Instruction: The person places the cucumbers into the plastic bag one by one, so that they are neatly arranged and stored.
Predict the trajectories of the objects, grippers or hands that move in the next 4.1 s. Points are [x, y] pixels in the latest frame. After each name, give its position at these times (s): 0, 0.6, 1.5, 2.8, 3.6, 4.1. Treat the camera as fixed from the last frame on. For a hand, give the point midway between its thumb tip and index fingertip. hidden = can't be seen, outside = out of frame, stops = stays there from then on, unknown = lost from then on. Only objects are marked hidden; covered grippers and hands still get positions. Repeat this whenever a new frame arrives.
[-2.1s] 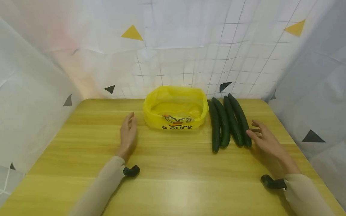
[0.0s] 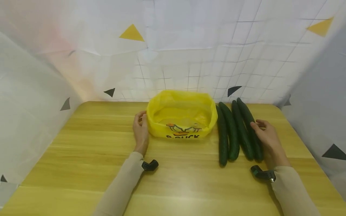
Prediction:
dark green cucumber: [252, 128] [252, 128] [253, 129] [261, 103] [260, 87] [258, 85]
right hand: [258, 121] [253, 123] [256, 123] [266, 103] [257, 93] [251, 92]

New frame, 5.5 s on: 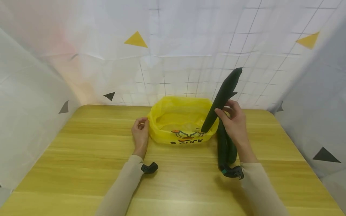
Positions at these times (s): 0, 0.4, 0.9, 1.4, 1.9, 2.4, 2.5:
dark green cucumber: [222, 99] [217, 101] [211, 107] [206, 108] [205, 109] [200, 110] [198, 111]
left hand: [152, 120] [151, 120] [151, 119] [150, 119] [164, 125] [162, 124] [161, 123]
right hand: [222, 105] [219, 106] [216, 108] [211, 110] [209, 110] [203, 113] [201, 114]

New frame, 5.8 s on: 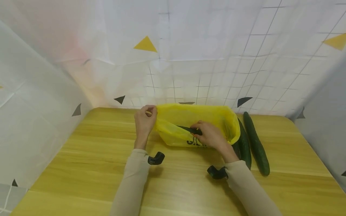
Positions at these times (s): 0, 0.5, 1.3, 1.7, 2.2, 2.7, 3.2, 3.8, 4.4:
left hand: [159, 108] [161, 113] [161, 114] [160, 115] stops
right hand: [194, 132] [193, 135] [193, 144] [196, 141] [231, 124] [257, 121] [263, 123] [262, 128] [261, 132]

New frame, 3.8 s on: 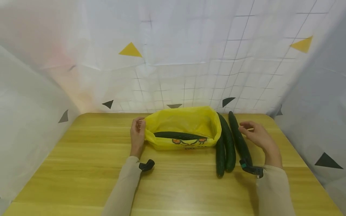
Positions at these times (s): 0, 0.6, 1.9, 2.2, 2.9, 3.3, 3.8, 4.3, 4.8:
dark green cucumber: [241, 142] [241, 142] [239, 141] [240, 141] [242, 133] [243, 124] [244, 110] [250, 94] [247, 88]
right hand: [243, 126] [243, 129] [241, 135] [242, 134] [245, 126] [247, 119] [252, 111] [254, 101] [248, 99]

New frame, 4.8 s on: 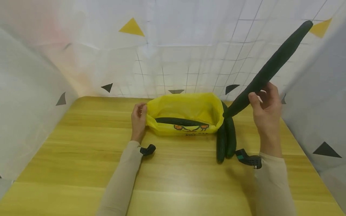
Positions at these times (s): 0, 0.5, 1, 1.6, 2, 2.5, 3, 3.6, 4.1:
dark green cucumber: [268, 71] [254, 74] [236, 80] [211, 94] [205, 97] [200, 103] [194, 107] [188, 111] [185, 114]
right hand: [257, 87] [243, 91] [230, 95] [217, 103] [213, 105] [208, 108] [203, 111] [197, 112] [193, 115]

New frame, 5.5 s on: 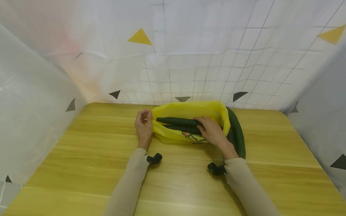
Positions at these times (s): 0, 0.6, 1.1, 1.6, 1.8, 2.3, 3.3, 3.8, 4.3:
right hand: [198, 122] [199, 123] [200, 125] [202, 125] [204, 124] [212, 118] [236, 111] [239, 112] [241, 117]

